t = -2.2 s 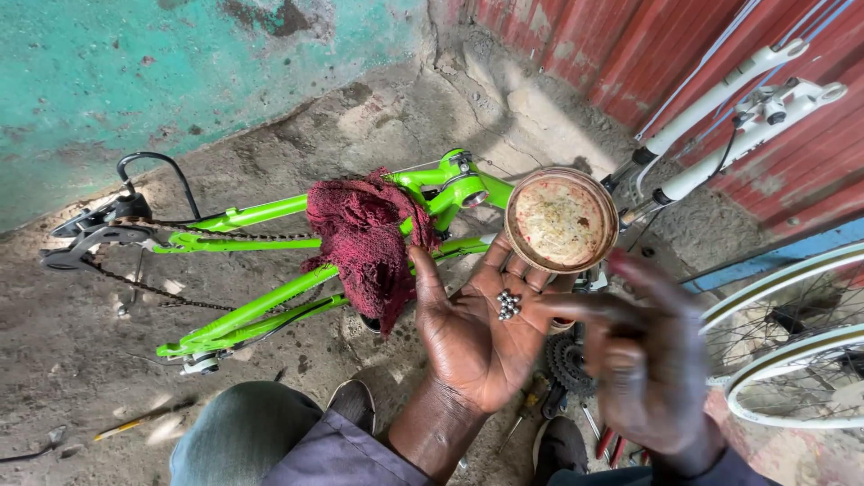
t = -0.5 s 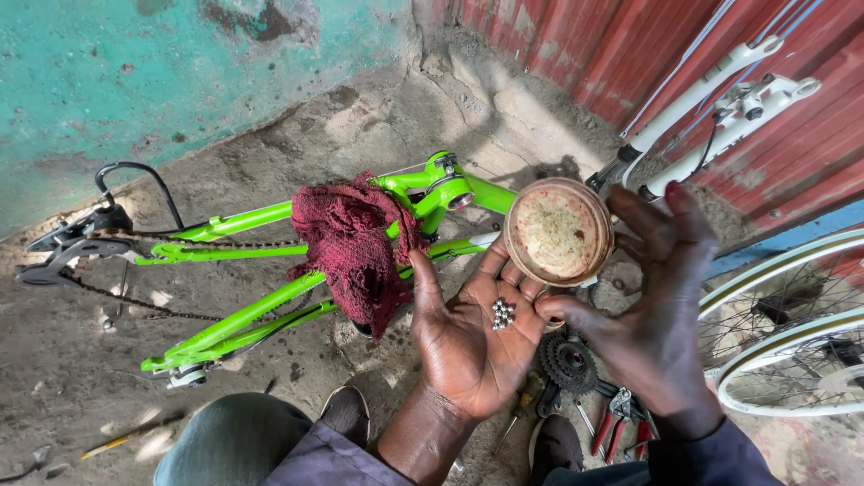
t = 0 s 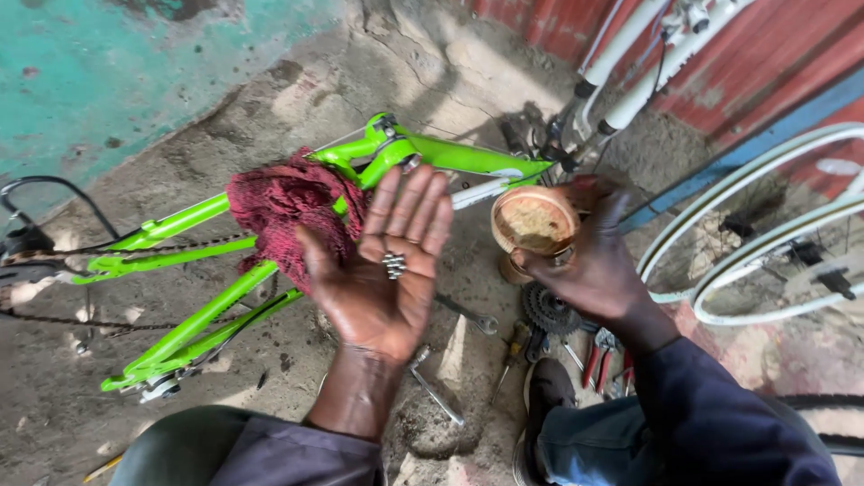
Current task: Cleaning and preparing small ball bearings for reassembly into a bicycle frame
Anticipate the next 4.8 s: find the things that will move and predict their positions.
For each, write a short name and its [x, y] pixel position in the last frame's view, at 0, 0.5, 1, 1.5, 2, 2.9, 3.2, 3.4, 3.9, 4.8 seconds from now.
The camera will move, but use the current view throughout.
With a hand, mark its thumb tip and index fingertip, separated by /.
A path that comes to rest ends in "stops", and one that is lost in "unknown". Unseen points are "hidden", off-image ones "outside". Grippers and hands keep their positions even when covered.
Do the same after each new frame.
round shallow dish: [535, 223] [476, 313] [431, 406] [431, 406] [431, 406] hidden hidden hidden hidden hidden
small steel ball bearings: [393, 265] [397, 264] [403, 269] [410, 273] [410, 275] [265, 182] [265, 186] [261, 185] [239, 189] [269, 179]
left hand: [288, 229]/[395, 168] [309, 217]/[400, 192] [294, 232]/[400, 163] [304, 238]/[412, 170] [306, 242]/[416, 177] [155, 146]/[236, 94] [157, 143]/[235, 101] [160, 139]/[231, 97] [137, 144]/[205, 103] [179, 126]/[238, 96]
right hand: [525, 252]/[583, 182] [470, 342]/[486, 276] [470, 267]/[455, 241] [448, 281]/[425, 262] [456, 287]/[427, 268] [388, 185]/[393, 173] [368, 187]/[367, 167] [352, 191]/[356, 185] [345, 183]/[355, 181] [358, 173]/[357, 179]

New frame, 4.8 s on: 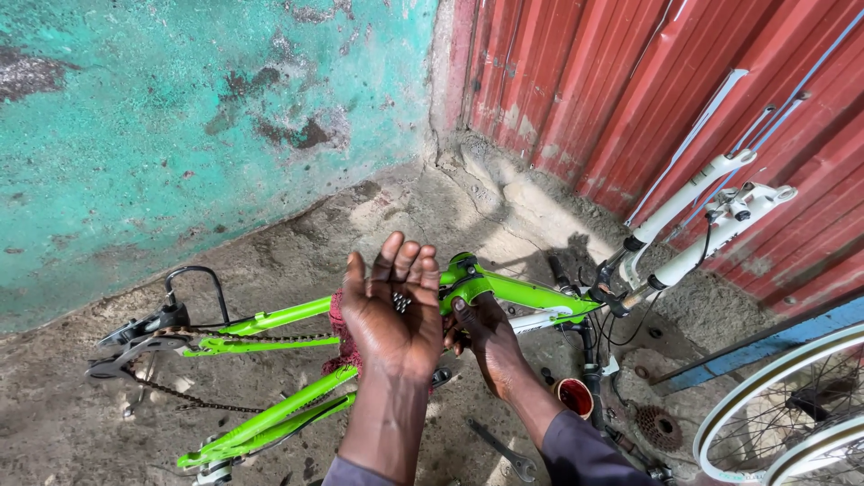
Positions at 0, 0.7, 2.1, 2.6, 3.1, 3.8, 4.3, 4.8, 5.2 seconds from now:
small steel ball bearings: [401, 302] [399, 286] [394, 286] [400, 288] [401, 288] [408, 299] [458, 327] [461, 328] [465, 334]
left hand: [347, 255]/[393, 237] [355, 240]/[396, 228] [349, 240]/[392, 228] [355, 241]/[400, 230] [356, 239]/[401, 230] [326, 269]/[408, 222] [368, 290]/[466, 244] [374, 292]/[470, 246] [386, 288]/[479, 252]
right hand: [458, 298]/[452, 300] [451, 299]/[450, 299] [451, 300]/[447, 302] [454, 298]/[449, 304] [438, 311]/[462, 313] [480, 339]/[479, 302] [464, 358]/[466, 314] [477, 336]/[462, 312] [467, 335]/[471, 326]

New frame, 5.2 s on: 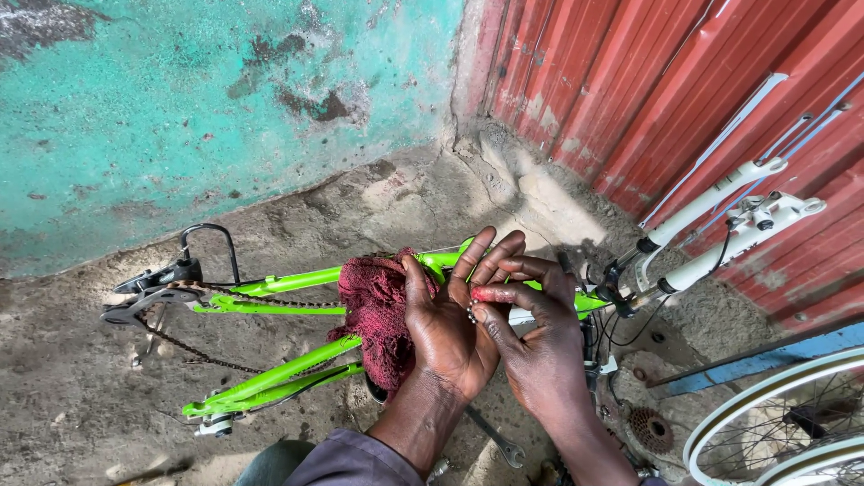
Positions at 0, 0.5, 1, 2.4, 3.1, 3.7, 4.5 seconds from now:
small steel ball bearings: [471, 312] [472, 308] [463, 303] [455, 304] [449, 303] [436, 295] [416, 284]
left hand: [397, 260]/[493, 233] [393, 257]/[487, 230] [389, 257]/[478, 226] [377, 258]/[467, 225] [375, 259]/[461, 229] [364, 255]/[445, 220] [354, 234]/[419, 212]
right hand: [473, 313]/[478, 304] [497, 311]/[489, 291] [504, 320]/[477, 303] [485, 331]/[466, 320] [458, 346]/[462, 331] [450, 334]/[468, 331] [495, 296]/[489, 283]

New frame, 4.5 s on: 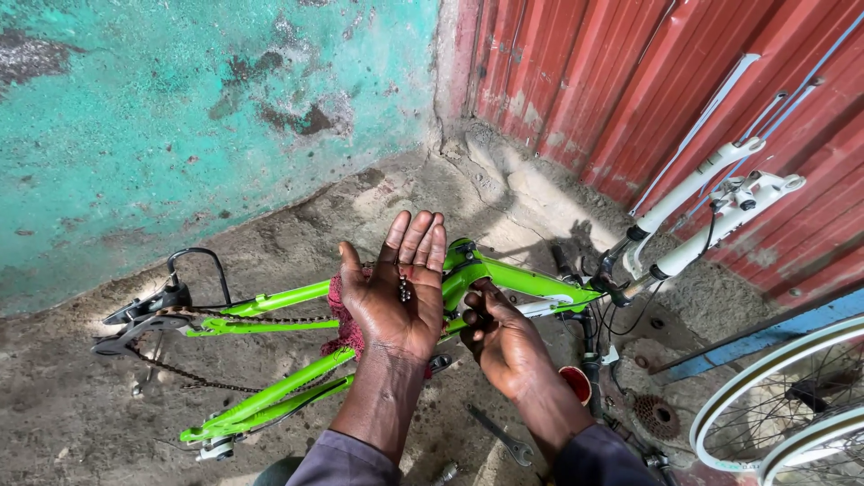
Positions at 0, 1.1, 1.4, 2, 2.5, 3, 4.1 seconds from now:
small steel ball bearings: [404, 290] [405, 290] [403, 289] [400, 286] [399, 286] [406, 288] [455, 306]
left hand: [338, 246]/[402, 218] [344, 243]/[404, 221] [343, 242]/[403, 221] [343, 237]/[400, 218] [345, 238]/[399, 217] [352, 240]/[406, 222] [371, 263]/[470, 217]
right hand: [487, 295]/[480, 283] [469, 278]/[469, 286] [463, 284]/[462, 294] [476, 309]/[474, 283] [505, 303]/[495, 297] [511, 292]/[498, 293] [484, 298]/[475, 282]

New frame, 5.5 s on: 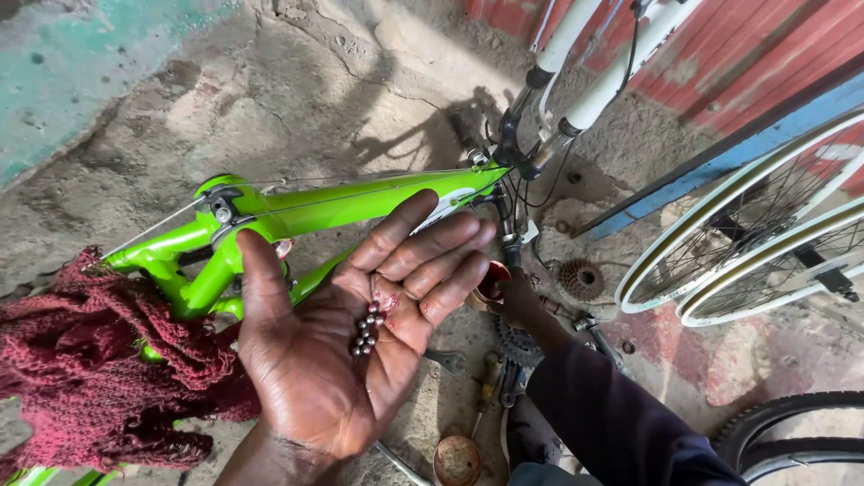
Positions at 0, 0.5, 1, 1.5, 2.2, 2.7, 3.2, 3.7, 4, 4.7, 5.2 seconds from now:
small steel ball bearings: [367, 329] [364, 343] [200, 416] outside outside outside outside outside outside outside [21, 476]
left hand: [236, 237]/[435, 205] [233, 247]/[439, 212] outside/[200, 176] outside outside outside/[10, 314] outside/[13, 302] outside outside outside outside
right hand: [491, 308]/[495, 291] [484, 304]/[491, 296] [481, 295]/[461, 252] outside outside outside/[180, 459] outside/[205, 424] [296, 384]/[275, 342] [315, 367]/[291, 326] [336, 333]/[313, 329] [322, 346]/[306, 312]

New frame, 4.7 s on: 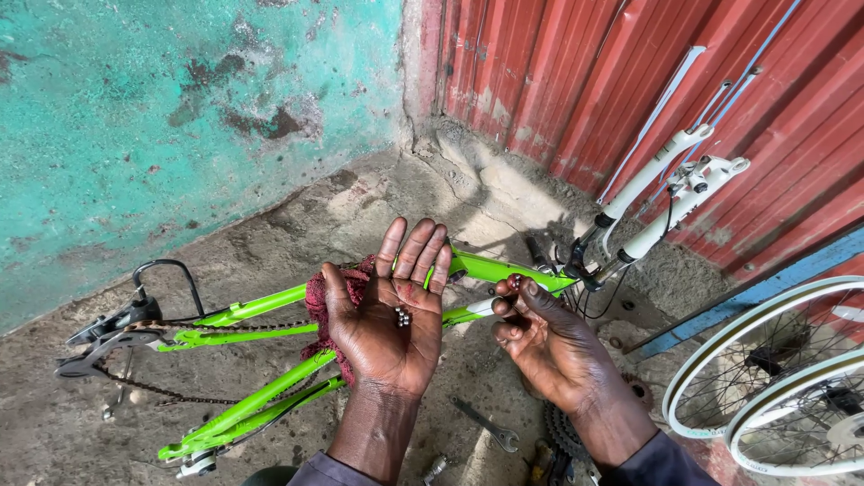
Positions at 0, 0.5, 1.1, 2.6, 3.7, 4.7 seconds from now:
small steel ball bearings: [402, 317] [407, 308] [397, 304] [364, 278] [369, 272] [372, 276]
left hand: [321, 266]/[402, 221] [332, 257]/[409, 218] [321, 253]/[397, 214] [290, 231]/[357, 190] [299, 223]/[364, 185] [306, 227]/[368, 196]
right hand: [529, 285]/[512, 287] [516, 294]/[503, 284] [506, 301]/[500, 290] [457, 288]/[450, 268] [466, 262]/[447, 267] [471, 261]/[457, 282]

